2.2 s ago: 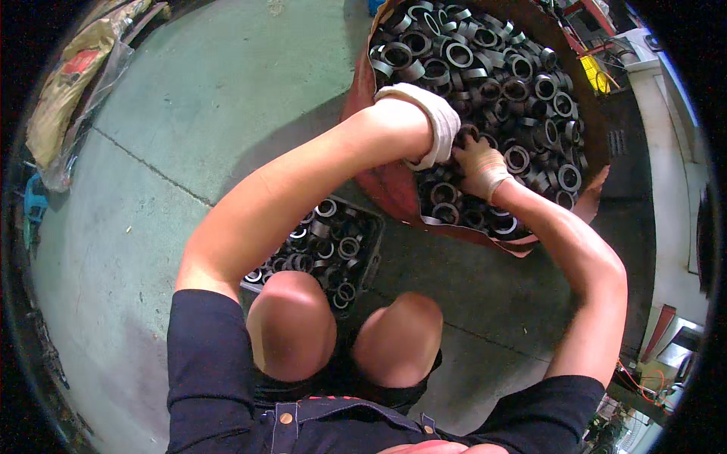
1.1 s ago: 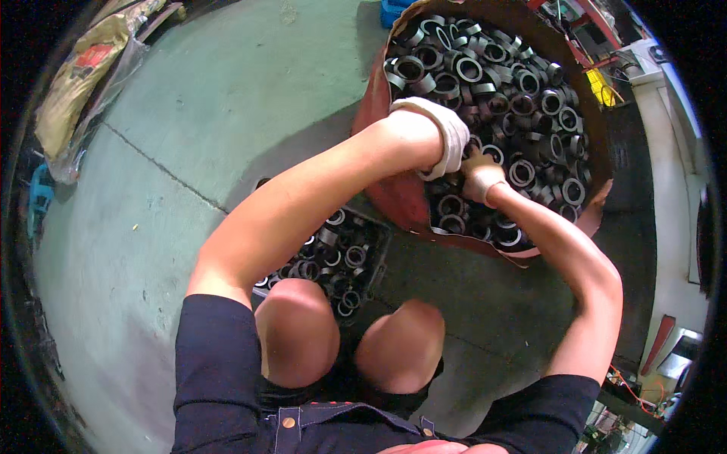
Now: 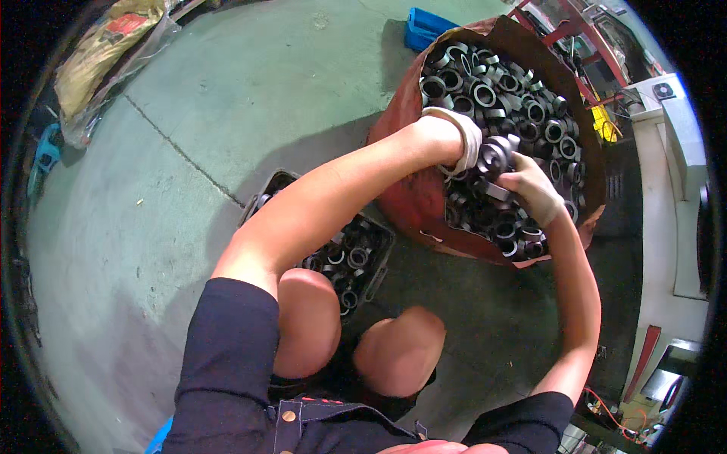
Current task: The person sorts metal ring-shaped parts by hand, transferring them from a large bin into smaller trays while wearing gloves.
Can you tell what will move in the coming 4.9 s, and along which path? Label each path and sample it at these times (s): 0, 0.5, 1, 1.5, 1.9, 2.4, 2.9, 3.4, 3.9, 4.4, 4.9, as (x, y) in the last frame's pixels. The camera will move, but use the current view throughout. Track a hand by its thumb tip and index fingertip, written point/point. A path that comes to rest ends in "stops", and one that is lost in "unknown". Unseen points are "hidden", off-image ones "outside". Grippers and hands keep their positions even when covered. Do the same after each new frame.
bunch of dark metal rings: (495, 166) (486, 283) (348, 250) hidden hidden hidden hidden hidden hidden hidden hidden
right hand: (497, 180)/(485, 161) (491, 328)/(469, 270) (369, 267)/(363, 244) (522, 180)/(522, 149) (458, 188)/(440, 149) (449, 181)/(445, 176) (452, 183)/(452, 174) (437, 223)/(454, 186) (449, 198)/(445, 184) (446, 203)/(431, 185) (437, 200)/(421, 181)

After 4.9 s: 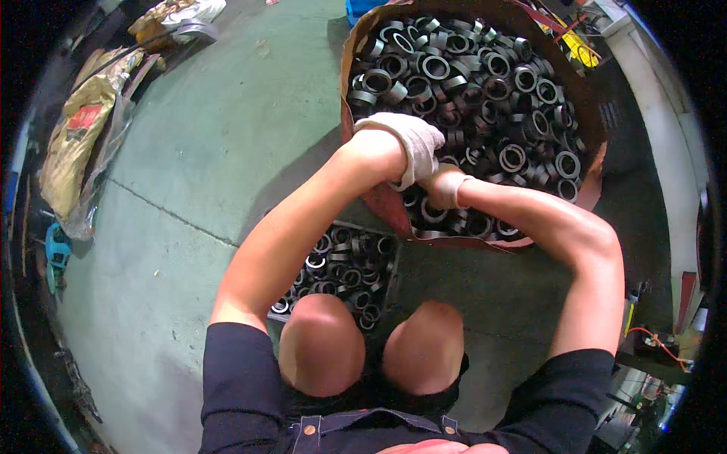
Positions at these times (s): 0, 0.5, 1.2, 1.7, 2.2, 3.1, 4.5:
bunch of dark metal rings: hidden hidden hidden (433, 192) (513, 135) hidden hidden
left hand: (431, 163)/(423, 154) (434, 162)/(427, 153) (430, 160)/(424, 148) (435, 150)/(428, 138) (449, 128)/(446, 112) (345, 194)/(326, 189) (423, 153)/(424, 146)
right hand: (430, 191)/(408, 176) (434, 199)/(414, 181) (438, 207)/(414, 186) (429, 208)/(413, 190) (516, 133)/(492, 113) (292, 300)/(271, 288) (507, 223)/(483, 196)

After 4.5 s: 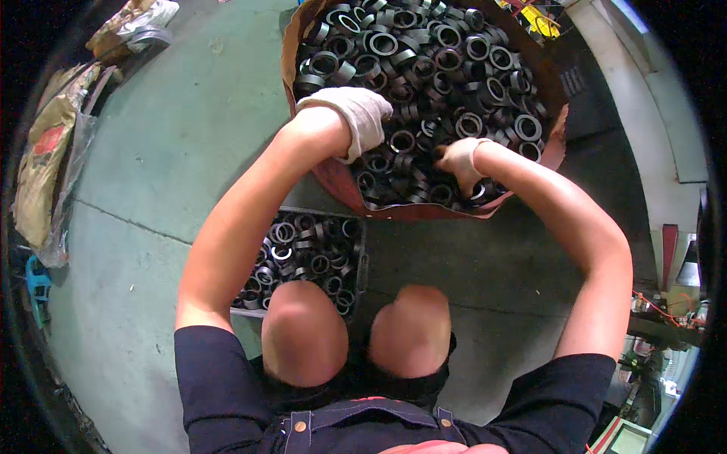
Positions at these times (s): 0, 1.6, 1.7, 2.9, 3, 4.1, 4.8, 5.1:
bunch of dark metal rings: hidden (433, 185) (435, 184) (427, 177) (426, 176) (432, 182) (433, 152) (433, 177)
right hand: (469, 193)/(442, 169) (453, 213)/(439, 191) (454, 212)/(440, 192) (437, 202)/(427, 193) (436, 200)/(427, 191) (457, 214)/(424, 194) (451, 167)/(419, 138) (451, 205)/(421, 177)

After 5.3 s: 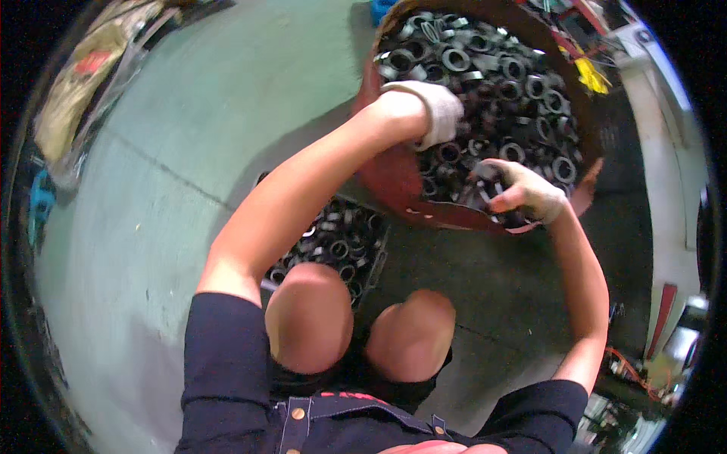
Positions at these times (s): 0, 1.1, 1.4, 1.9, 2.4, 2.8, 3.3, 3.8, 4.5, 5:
left hand: (442, 132)/(439, 125) (443, 121)/(442, 111) (449, 125)/(445, 116) (266, 158)/(265, 154) (292, 161)/(293, 156) (408, 84)/(411, 71) (454, 100)/(471, 60) (483, 88)/(508, 90) (489, 96)/(498, 99) (483, 98)/(491, 100)
right hand: (494, 207)/(471, 176) (282, 237)/(273, 218) (306, 224)/(300, 206) (270, 255)/(260, 243) (267, 267)/(252, 253) (369, 262)/(351, 238) (490, 192)/(483, 165) (489, 176)/(485, 150) (490, 176)/(486, 150) (494, 169)/(492, 144)

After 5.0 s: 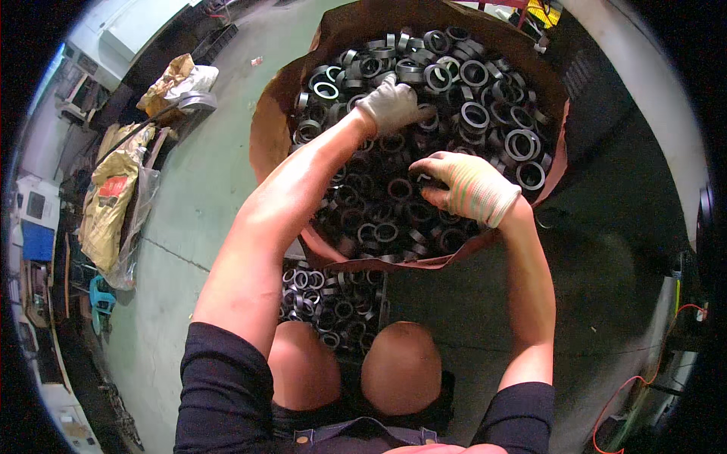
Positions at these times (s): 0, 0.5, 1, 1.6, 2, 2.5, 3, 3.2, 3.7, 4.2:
left hand: (416, 114)/(429, 110) (419, 108)/(425, 105) (413, 107)/(418, 100) (401, 127)/(422, 107) (410, 117)/(425, 100) (409, 119)/(423, 107) (401, 129)/(423, 110) (417, 132)/(431, 120) (415, 125)/(435, 115) (416, 126)/(429, 125)

